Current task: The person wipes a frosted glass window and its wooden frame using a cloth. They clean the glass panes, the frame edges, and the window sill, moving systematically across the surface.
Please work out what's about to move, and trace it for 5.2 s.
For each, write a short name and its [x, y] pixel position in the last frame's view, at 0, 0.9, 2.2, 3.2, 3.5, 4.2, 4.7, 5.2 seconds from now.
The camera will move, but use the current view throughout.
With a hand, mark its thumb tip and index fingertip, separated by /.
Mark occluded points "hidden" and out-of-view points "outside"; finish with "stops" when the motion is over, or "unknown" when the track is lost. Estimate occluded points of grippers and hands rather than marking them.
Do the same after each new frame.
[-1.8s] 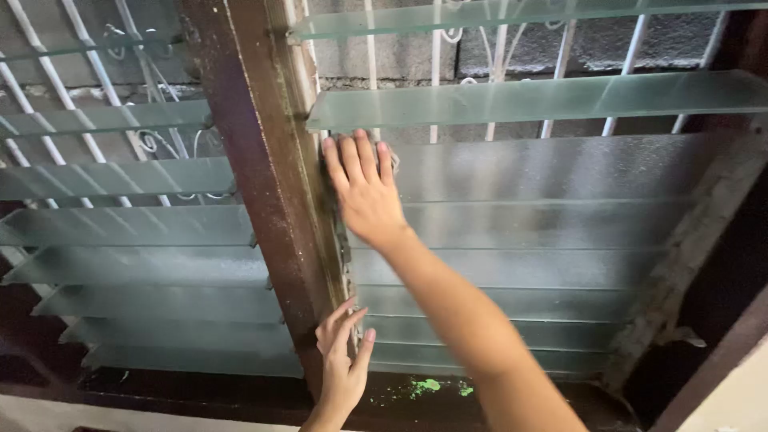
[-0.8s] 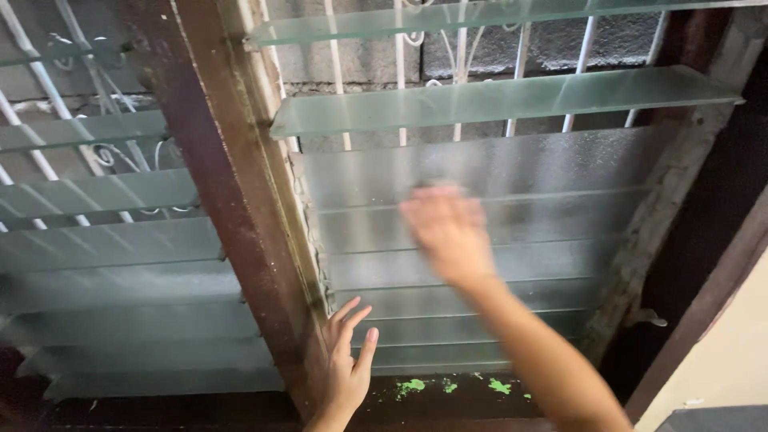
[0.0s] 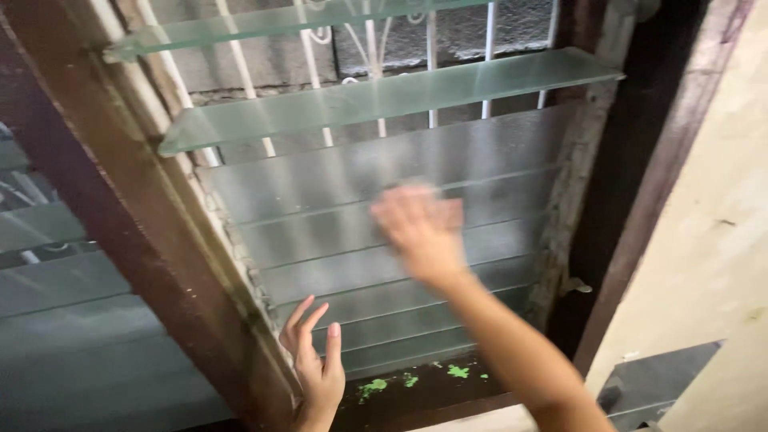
gray-brown cleaning cloth: [410, 198] [560, 172] [506, 241] [347, 253] [282, 268] [344, 286] [332, 288] [379, 283]
left hand: [334, 326]/[325, 308] [433, 272]/[423, 249] [354, 321]/[342, 303] [289, 359]/[275, 339] [280, 366]/[266, 347] [290, 368]/[280, 348] [315, 360]/[303, 341] [351, 341]/[340, 322]
right hand: [406, 243]/[382, 208] [548, 210]/[556, 168] [491, 249]/[525, 226] [326, 291]/[323, 255] [277, 308]/[255, 277] [343, 317]/[314, 299] [337, 316]/[305, 296] [356, 313]/[348, 285]

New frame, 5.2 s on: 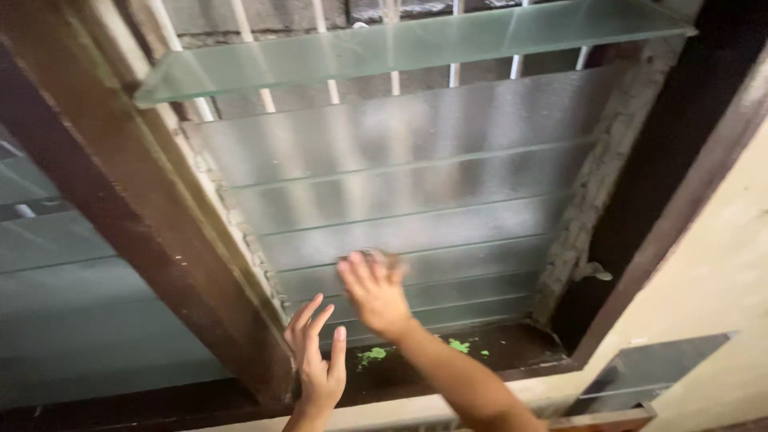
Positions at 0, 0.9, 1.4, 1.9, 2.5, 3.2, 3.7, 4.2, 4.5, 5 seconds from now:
gray-brown cleaning cloth: [378, 263] [511, 266] [502, 275] [487, 278] [405, 287] [375, 305] [311, 328] [391, 314] [330, 322] [463, 303]
left hand: [341, 330]/[330, 309] [392, 312]/[383, 291] [447, 314]/[442, 290] [362, 336]/[356, 315] [305, 365]/[294, 347] [299, 374]/[289, 358] [285, 408]/[271, 390] [304, 386]/[292, 369] [330, 376]/[318, 358] [369, 355]/[359, 337]
right hand: [351, 293]/[344, 263] [501, 283]/[510, 258] [473, 270]/[511, 267] [448, 288]/[475, 269] [421, 311]/[383, 295] [396, 337]/[366, 315] [320, 356]/[294, 339] [410, 340]/[376, 327] [340, 346]/[312, 332] [475, 323]/[440, 309]

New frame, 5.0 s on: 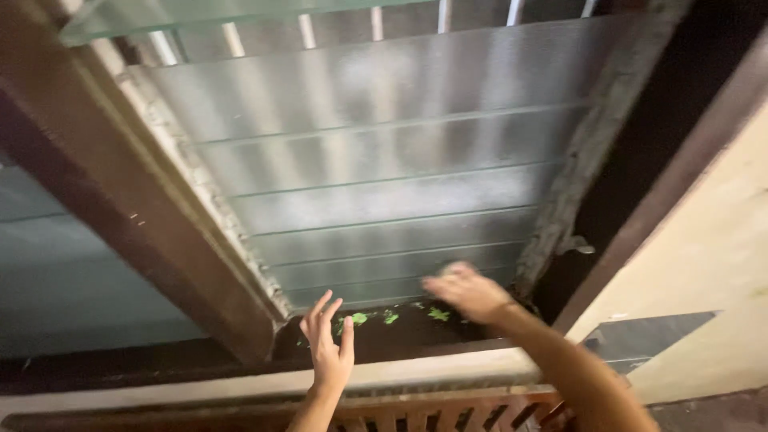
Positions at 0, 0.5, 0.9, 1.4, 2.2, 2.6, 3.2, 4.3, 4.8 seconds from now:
gray-brown cleaning cloth: [451, 275] [475, 272] [523, 276] [651, 174] outside hidden hidden hidden outside
linked frosted glass louver slats: [252, 10] [252, 10] [252, 10] [252, 10] [252, 10] outside outside hidden outside
left hand: [349, 320]/[339, 302] [405, 306]/[398, 288] [445, 299]/[438, 278] [469, 215]/[454, 169] [471, 58]/outside [469, 54]/outside [475, 50]/outside [458, 7]/outside [481, 2]/outside
right hand: [462, 295]/[428, 279] [480, 294]/[449, 281] [521, 303]/[506, 276] [651, 190]/[670, 165] outside outside outside unknown

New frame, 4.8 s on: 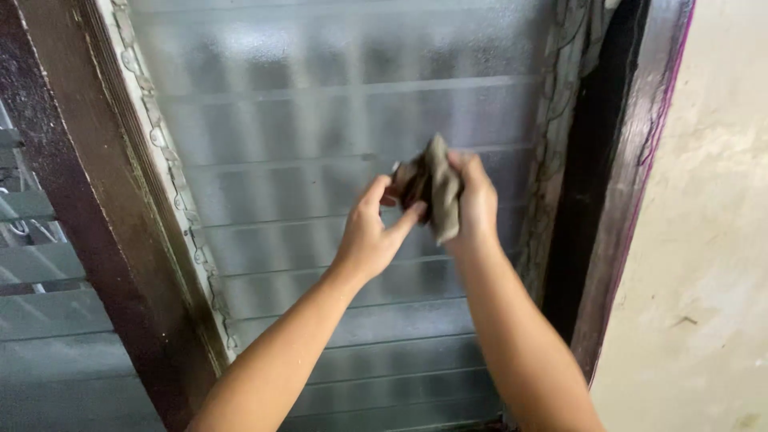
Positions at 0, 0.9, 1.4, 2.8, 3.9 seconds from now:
gray-brown cleaning cloth: [430, 186] [402, 350] [365, 316] [311, 216] [230, 183]
left hand: [417, 203]/[400, 186] [395, 353]/[402, 337] [348, 296]/[364, 291] [279, 178]/[320, 174] [229, 187]/[222, 156]
right hand: [457, 157]/[436, 158] [379, 293]/[370, 288] [368, 354]/[355, 313] [292, 277]/[295, 217] [245, 209]/[225, 186]

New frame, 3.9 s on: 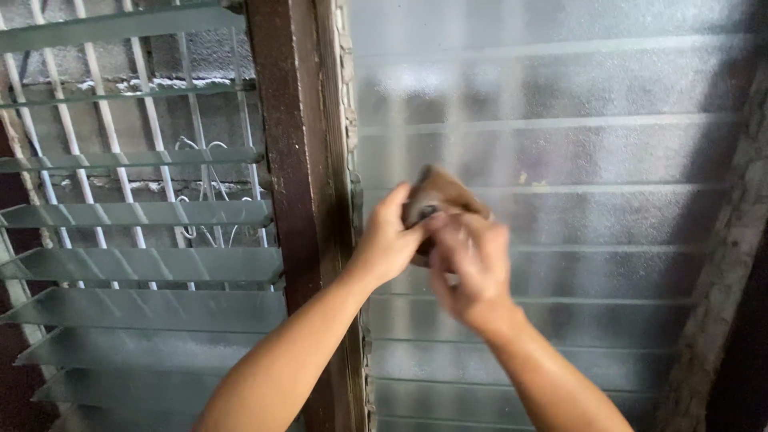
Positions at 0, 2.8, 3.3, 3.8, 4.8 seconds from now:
gray-brown cleaning cloth: [440, 210] hidden outside outside [646, 12]
left hand: [438, 214]/[429, 185] [502, 116]/[495, 75] [514, 123]/[508, 78] [517, 126]/[508, 83] [423, 104]/[410, 63]

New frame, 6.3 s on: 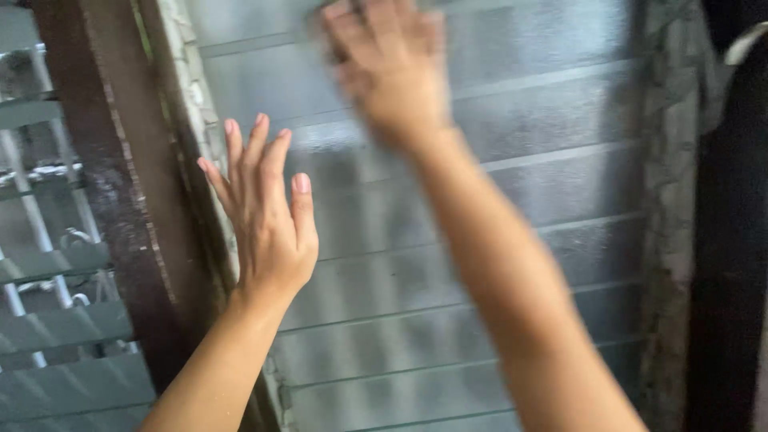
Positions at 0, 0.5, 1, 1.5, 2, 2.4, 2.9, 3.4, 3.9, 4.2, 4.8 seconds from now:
gray-brown cleaning cloth: [366, 30] [611, 58] [263, 117] [517, 96] [305, 139] [600, 73] [280, 130] [634, 55] [636, 148] [425, 176] [624, 148]
left hand: [301, 179]/[286, 135] [357, 194]/[350, 153] [250, 177]/[235, 132] [272, 192]/[262, 153] [286, 192]/[275, 154] [293, 202]/[279, 163] [273, 203]/[258, 157] [426, 193]/[408, 153] [447, 216]/[431, 174] [403, 210]/[382, 163] [314, 228]/[285, 180]
right hand: [346, 73]/[340, 15] [593, 110]/[600, 53] [244, 184]/[228, 127] [477, 132]/[486, 86] [263, 189]/[250, 129] [559, 91]/[610, 33] [242, 181]/[234, 121] [609, 69]/[649, 8] [588, 176]/[628, 119] [385, 216]/[394, 159] [588, 156]/[653, 115]

